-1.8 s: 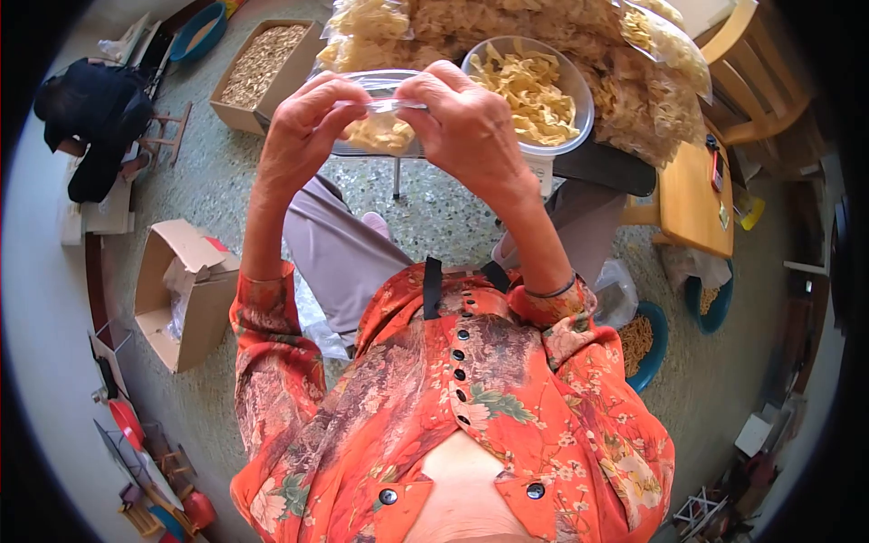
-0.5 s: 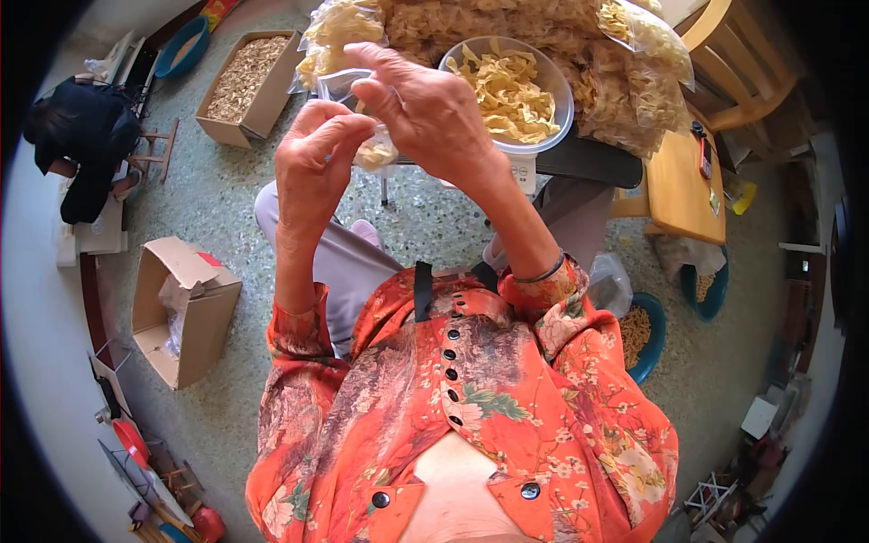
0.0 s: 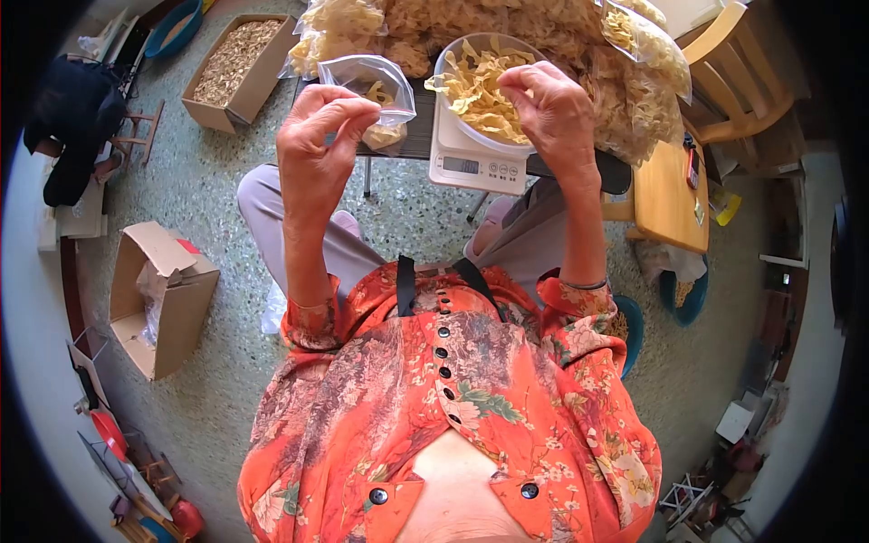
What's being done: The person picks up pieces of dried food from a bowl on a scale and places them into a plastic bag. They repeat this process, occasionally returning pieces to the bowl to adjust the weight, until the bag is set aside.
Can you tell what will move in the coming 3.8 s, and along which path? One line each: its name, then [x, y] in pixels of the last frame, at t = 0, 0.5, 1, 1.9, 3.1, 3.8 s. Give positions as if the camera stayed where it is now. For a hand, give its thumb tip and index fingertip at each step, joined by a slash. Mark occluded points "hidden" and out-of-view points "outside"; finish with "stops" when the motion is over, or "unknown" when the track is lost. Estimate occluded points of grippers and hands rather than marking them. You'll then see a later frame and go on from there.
right hand: [506, 87]/[505, 79] [477, 96]/[472, 88] [548, 46]/[552, 38] [503, 53]/[507, 45] [528, 55]/[529, 54] [450, 37]/[443, 35]

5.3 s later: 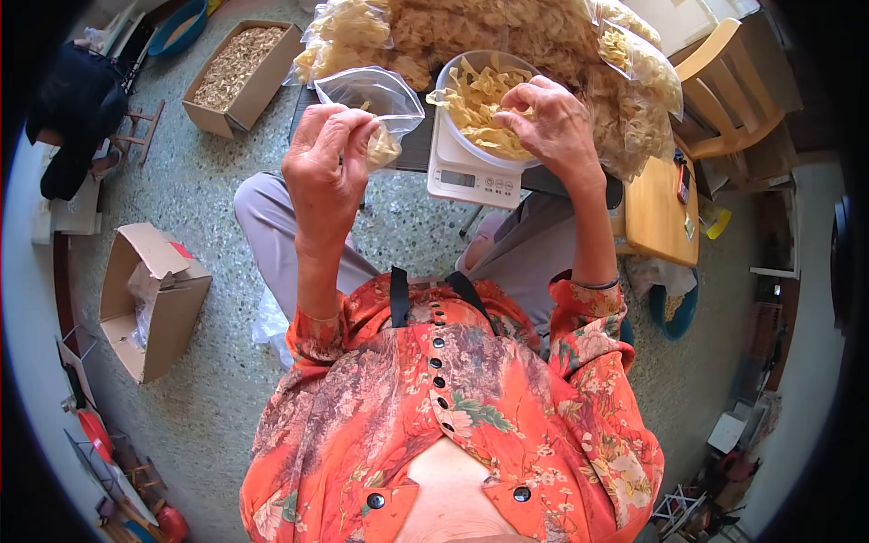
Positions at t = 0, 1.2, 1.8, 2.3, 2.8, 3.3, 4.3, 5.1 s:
left hand: [372, 125]/[368, 117] [390, 129]/[386, 118] [371, 125]/[366, 117] [376, 128]/[373, 119] [377, 127]/[372, 119] [389, 133]/[390, 120] [367, 124]/[356, 120] [372, 124]/[371, 114]
right hand: [504, 114]/[510, 107] [525, 85]/[522, 79] [515, 87]/[519, 82] [464, 108]/[471, 101] [488, 90]/[491, 92] [507, 60]/[503, 56] [508, 106]/[507, 99] [509, 91]/[514, 85]

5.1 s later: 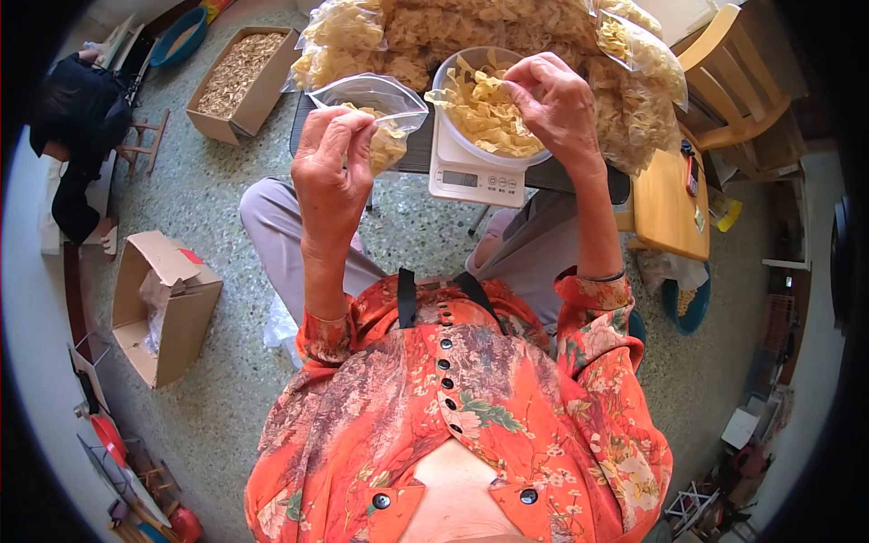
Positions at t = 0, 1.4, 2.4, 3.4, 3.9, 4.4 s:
twisted yellow dried food strip: hidden hidden [539, 69] [529, 99] [529, 93] [532, 71]
right hand: [508, 87]/[512, 80] [511, 80]/[510, 67] [565, 44]/[559, 43] [531, 89]/[531, 83] [537, 91]/[538, 84] [546, 67]/[554, 60]

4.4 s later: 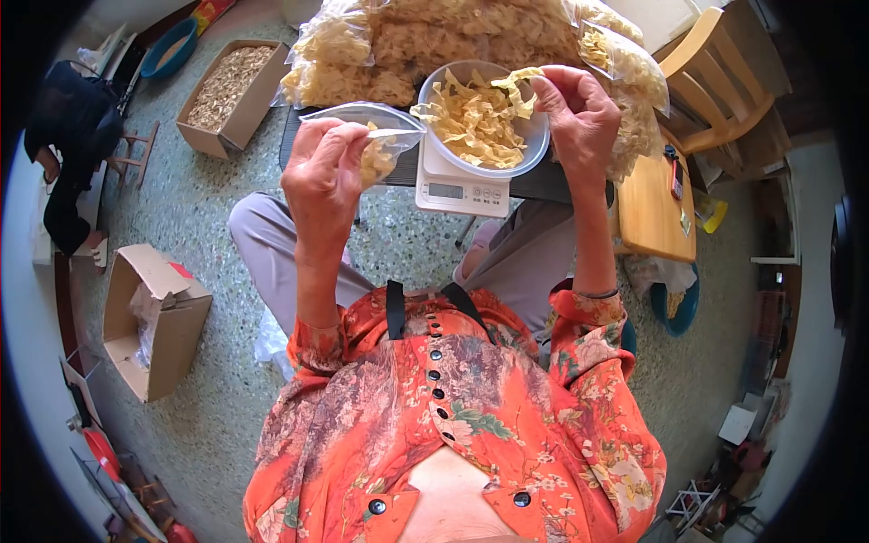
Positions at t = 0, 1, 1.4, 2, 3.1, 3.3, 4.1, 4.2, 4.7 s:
clear zip plastic bag: [369, 140] [363, 140] [360, 136] [349, 135] [347, 149] [345, 151] [344, 144] [334, 141] [345, 143]
left hand: [364, 138]/[363, 127] [350, 124]/[340, 119] [342, 137]/[333, 122] [331, 140]/[325, 128] [339, 156]/[333, 128] [346, 157]/[337, 118] [351, 159]/[343, 130] [339, 151]/[334, 132] [342, 161]/[347, 139]
right hand: [529, 80]/[537, 72] [385, 126]/[376, 98] [381, 108]/[378, 100] [364, 109]/[367, 100] [367, 123]/[368, 117] [365, 129]/[365, 122] [351, 145]/[356, 140] [346, 152]/[349, 145] [366, 134]/[359, 109]

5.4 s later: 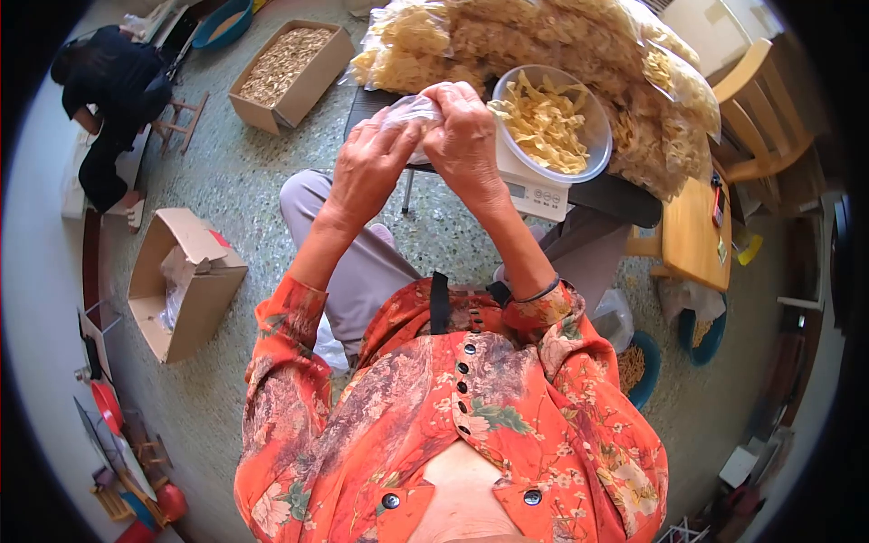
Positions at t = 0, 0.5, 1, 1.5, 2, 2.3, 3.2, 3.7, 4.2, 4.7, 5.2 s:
clear zip plastic bag: [413, 126] [400, 123] [411, 126] [400, 119] [405, 113] [410, 115] [424, 106] [439, 106] [441, 117] [439, 119] [443, 110]
thin yellow dried food strip: hidden hidden hidden hidden hidden hidden hidden hidden [576, 66] [422, 97] hidden
left hand: [402, 150]/[417, 123] [397, 146]/[419, 118] [384, 133]/[392, 122] [379, 122]/[373, 114] [386, 123]/[392, 111] [387, 118]/[397, 108] [415, 108]/[414, 95] [428, 101]/[426, 87] [433, 118]/[432, 105] [435, 125]/[434, 113] [431, 138]/[435, 132]
right hand: [432, 118]/[426, 94] [414, 123]/[409, 102] [428, 95]/[430, 81] [426, 71]/[432, 62] [436, 66]/[436, 64] [435, 67]/[440, 64] [557, 113]/[542, 99] [558, 107]/[552, 95] [571, 81]/[573, 67] [454, 101]/[458, 86] [459, 63]/[467, 63]

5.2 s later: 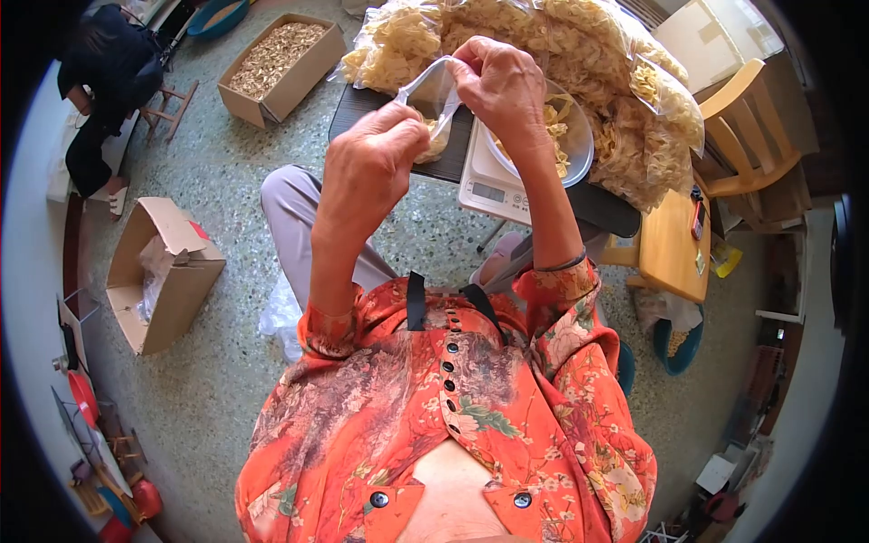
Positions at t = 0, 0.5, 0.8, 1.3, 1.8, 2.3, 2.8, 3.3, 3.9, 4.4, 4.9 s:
crinkled yellow dried food strip: hidden hidden hidden [557, 117] [566, 91] [438, 80] [431, 100] hidden hidden hidden hidden
left hand: [417, 137]/[421, 132] [418, 131]/[420, 121] [417, 130]/[418, 118] [423, 127]/[422, 116] [422, 127]/[425, 116] [425, 126]/[425, 115] [423, 131]/[421, 121] [410, 124]/[415, 106] [416, 124]/[410, 116] [416, 125]/[414, 116] [418, 126]/[422, 115]
right hand: [450, 66]/[458, 66] [449, 71]/[457, 74] [567, 107]/[566, 96] [567, 127]/[568, 118] [580, 109]/[586, 98] [467, 105]/[474, 88] [453, 100]/[452, 81] [499, 84]/[497, 73] [541, 122]/[541, 118] [525, 108]/[537, 116] [556, 94]/[549, 96]

